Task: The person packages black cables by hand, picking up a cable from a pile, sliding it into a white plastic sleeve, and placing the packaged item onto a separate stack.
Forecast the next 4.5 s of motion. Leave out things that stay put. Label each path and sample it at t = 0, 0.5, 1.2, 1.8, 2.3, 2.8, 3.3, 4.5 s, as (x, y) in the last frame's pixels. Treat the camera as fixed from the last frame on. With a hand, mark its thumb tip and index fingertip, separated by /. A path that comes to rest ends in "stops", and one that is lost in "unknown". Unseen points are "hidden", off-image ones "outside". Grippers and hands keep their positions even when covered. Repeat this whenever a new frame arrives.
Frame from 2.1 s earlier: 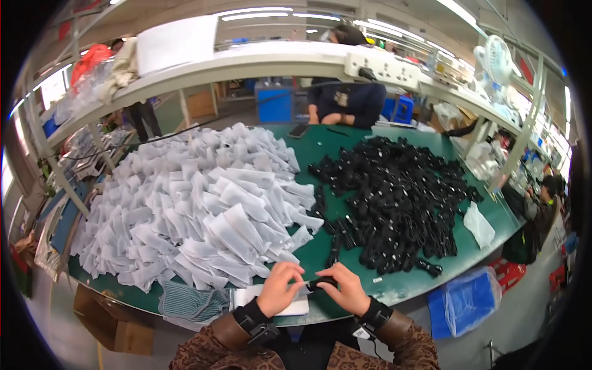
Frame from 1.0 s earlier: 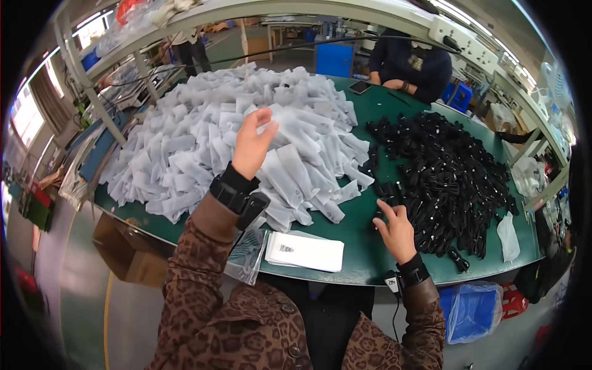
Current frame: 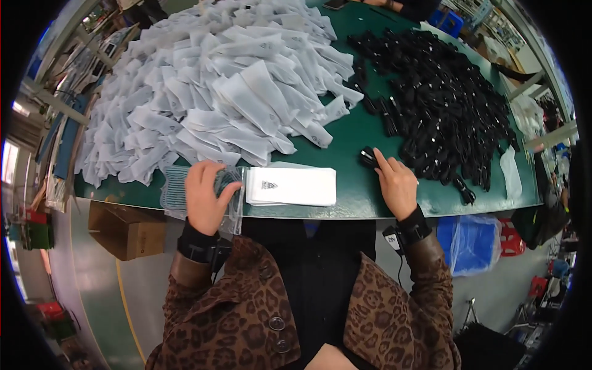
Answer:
coiled black cable: (370, 159) (356, 176) (340, 197) (339, 198) (398, 181) (367, 177) (348, 198) hidden
white plastic sleeve: (291, 186) (291, 186) (286, 185) (294, 183) (306, 175) (299, 175) (295, 177) (298, 69)
left hand: (235, 183)/(226, 174) (324, 192)/(319, 188) (320, 189)/(320, 186) (324, 195)/(324, 191) (317, 183)/(316, 180) (319, 180)/(317, 177) (327, 185)/(327, 183) (271, 46)/(277, 49)
right hand: (379, 170)/(377, 148) (368, 189)/(364, 167) (354, 201)/(344, 184) (351, 201)/(340, 187) (387, 185)/(394, 166) (375, 192)/(379, 178) (355, 205)/(351, 196) (369, 118)/(373, 110)

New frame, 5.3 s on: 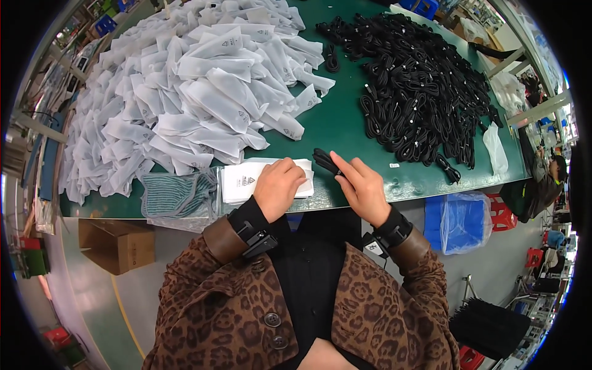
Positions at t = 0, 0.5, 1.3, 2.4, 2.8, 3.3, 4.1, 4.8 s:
coiled black cable: (327, 162) (322, 182) (324, 191) hidden hidden hidden hidden hidden
white plastic sleeve: (254, 182) (261, 182) (293, 188) (214, 73) (262, 124) (262, 124) (262, 124) hidden
coiled black cable: hidden hidden hidden (371, 113) (345, 138) (318, 176) (320, 178) hidden
white plastic sleeve: hidden hidden hidden (266, 182) (266, 182) (259, 181) (300, 175) (272, 116)
coiled black cable: hidden hidden hidden hidden (369, 104) (369, 104) (369, 104) (353, 103)
left hand: (303, 181)/(299, 180) (298, 179)/(296, 176) (300, 181)/(301, 178) (223, 87)/(217, 72) (304, 182)/(298, 178) (295, 176)/(294, 172) (302, 175)/(300, 172) (295, 162)/(291, 147)
right hand: (341, 177)/(334, 152) (339, 194)/(328, 172) (326, 192)/(323, 180) (365, 128)/(370, 119) (354, 148)/(353, 135) (333, 187)/(325, 168) (326, 183)/(318, 169) (361, 121)/(360, 112)

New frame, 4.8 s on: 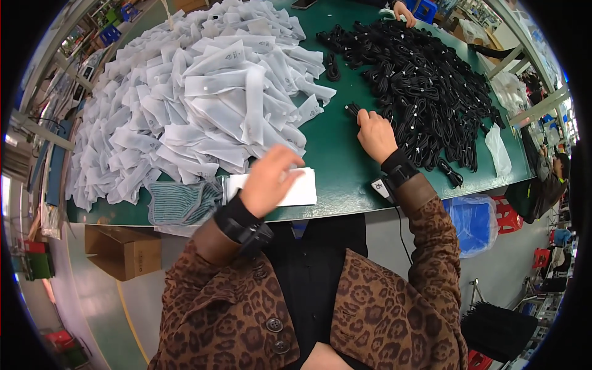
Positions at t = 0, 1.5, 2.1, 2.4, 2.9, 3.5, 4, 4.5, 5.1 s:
coiled black cable: (355, 112) (336, 194) (326, 171) hidden hidden hidden hidden hidden hidden
white plastic sleeve: (289, 188) (264, 187) (308, 175) (272, 129) (273, 121) hidden hidden hidden hidden
pile of white sleeved cables: (192, 100) (192, 100) (192, 100) (192, 100) (192, 100) (168, 88) (169, 88) (167, 97) (162, 105)
left hand: (299, 171)/(295, 156) (301, 183)/(298, 180) (308, 164)/(305, 162) (240, 95)/(248, 99) (255, 99)/(261, 106) (230, 139)/(237, 96) (204, 139)/(214, 101) (186, 133)/(191, 105) (185, 128)/(185, 104)
right hand: (364, 129)/(362, 120) (343, 200)/(350, 193) (338, 177)/(335, 163) (321, 143)/(324, 133) (278, 139)/(288, 119) (290, 159)/(266, 128) (261, 141)/(235, 123) (243, 136)/(217, 114) (229, 152)/(194, 140)

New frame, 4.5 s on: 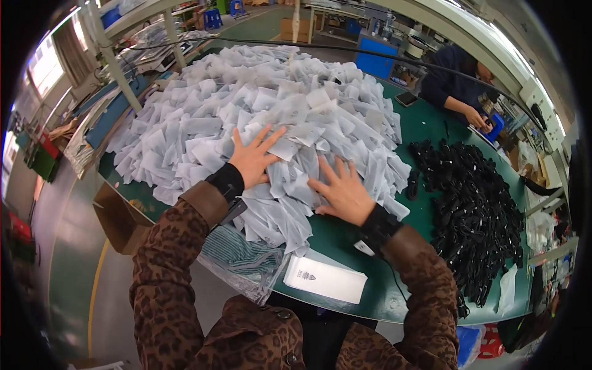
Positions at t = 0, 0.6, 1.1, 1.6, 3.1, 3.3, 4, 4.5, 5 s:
pile of white sleeved cables: (264, 139) (251, 137) (248, 144) (260, 133) (270, 132) stops
bunch of black cables: hidden hidden hidden hidden (422, 156) (421, 161) (413, 197) (420, 197) (420, 197)
coiled black cable: hidden hidden hidden hidden hidden hidden hidden (396, 217) (389, 267)
left hand: (263, 180)/(279, 157) (262, 173)/(274, 152) (240, 220)/(259, 196) (226, 188)/(243, 182) (332, 224)/(361, 212) unknown
right hand: (316, 215)/(304, 184) (295, 220)/(269, 194) (290, 228)/(266, 192) (266, 205)/(244, 174) (408, 161)/(413, 146) (407, 169)/(411, 153) (403, 209)/(408, 191) (390, 228)/(393, 218) (386, 277)/(396, 261)

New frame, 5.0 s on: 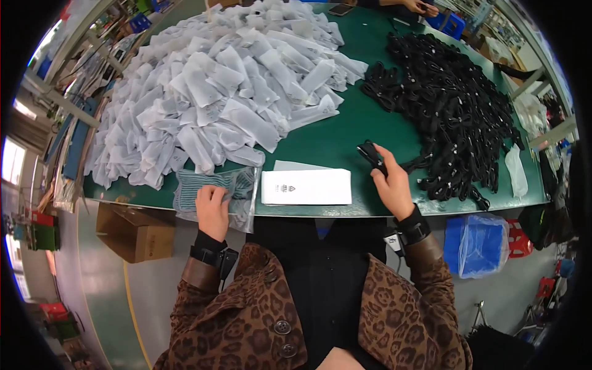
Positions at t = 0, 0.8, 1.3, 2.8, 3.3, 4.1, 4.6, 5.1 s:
coiled black cable: (373, 157) (387, 186) (381, 184) hidden hidden hidden hidden hidden
white plastic sleeve: (306, 187) (306, 187) (300, 185) (320, 119) (259, 70) hidden hidden hidden
coiled black cable: (479, 198) (479, 198) (479, 198) (479, 198) (462, 177) (420, 167) (389, 168) (361, 184)
left hand: (229, 200)/(225, 190) (226, 201)/(225, 188) (339, 188)/(338, 182) (296, 92)/(303, 92) (231, 59)/(230, 60) (335, 195)/(334, 185) (337, 198)/(335, 187) (330, 188)/(329, 186)
right hand: (374, 170)/(377, 149) (385, 191)/(395, 183) (385, 193)/(389, 182) (432, 175)/(445, 157) (445, 166)/(463, 168) (419, 173)/(417, 159) (389, 184)/(393, 156) (366, 196)/(363, 175)

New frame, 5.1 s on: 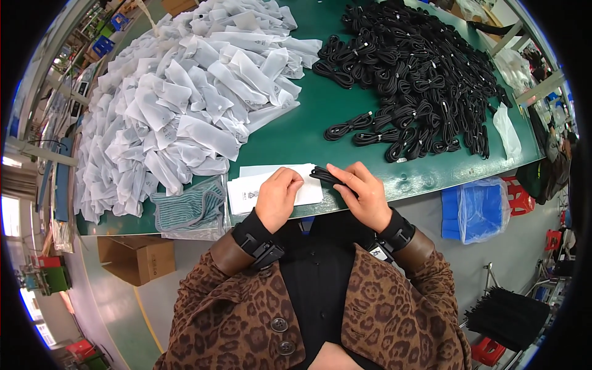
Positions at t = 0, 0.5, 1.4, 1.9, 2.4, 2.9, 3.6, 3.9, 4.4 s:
coiled black cable: (328, 177) (331, 195) (330, 170) hidden hidden hidden hidden hidden hidden
white plastic sleeve: (268, 189) (280, 178) (311, 171) (258, 118) (223, 85) hidden hidden hidden hidden
coiled black cable: (375, 138) (375, 138) (375, 138) (368, 140) (350, 165) (348, 168) (357, 171) (354, 168) (353, 165)
left hand: (299, 184)/(298, 182) (311, 191)/(309, 188) (314, 167)/(309, 165) (250, 90)/(256, 92) (191, 76)/(196, 77) (211, 91)/(210, 94) (263, 167)/(264, 156) (288, 200)/(286, 189) (297, 202)/(293, 191)
right hand: (338, 187)/(328, 166) (331, 194)/(325, 179) (333, 180)/(328, 169) (378, 144)/(376, 131) (362, 173)/(353, 153) (354, 179)/(349, 158) (358, 186)/(360, 165) (358, 181)/(359, 161) (356, 178)/(357, 158)

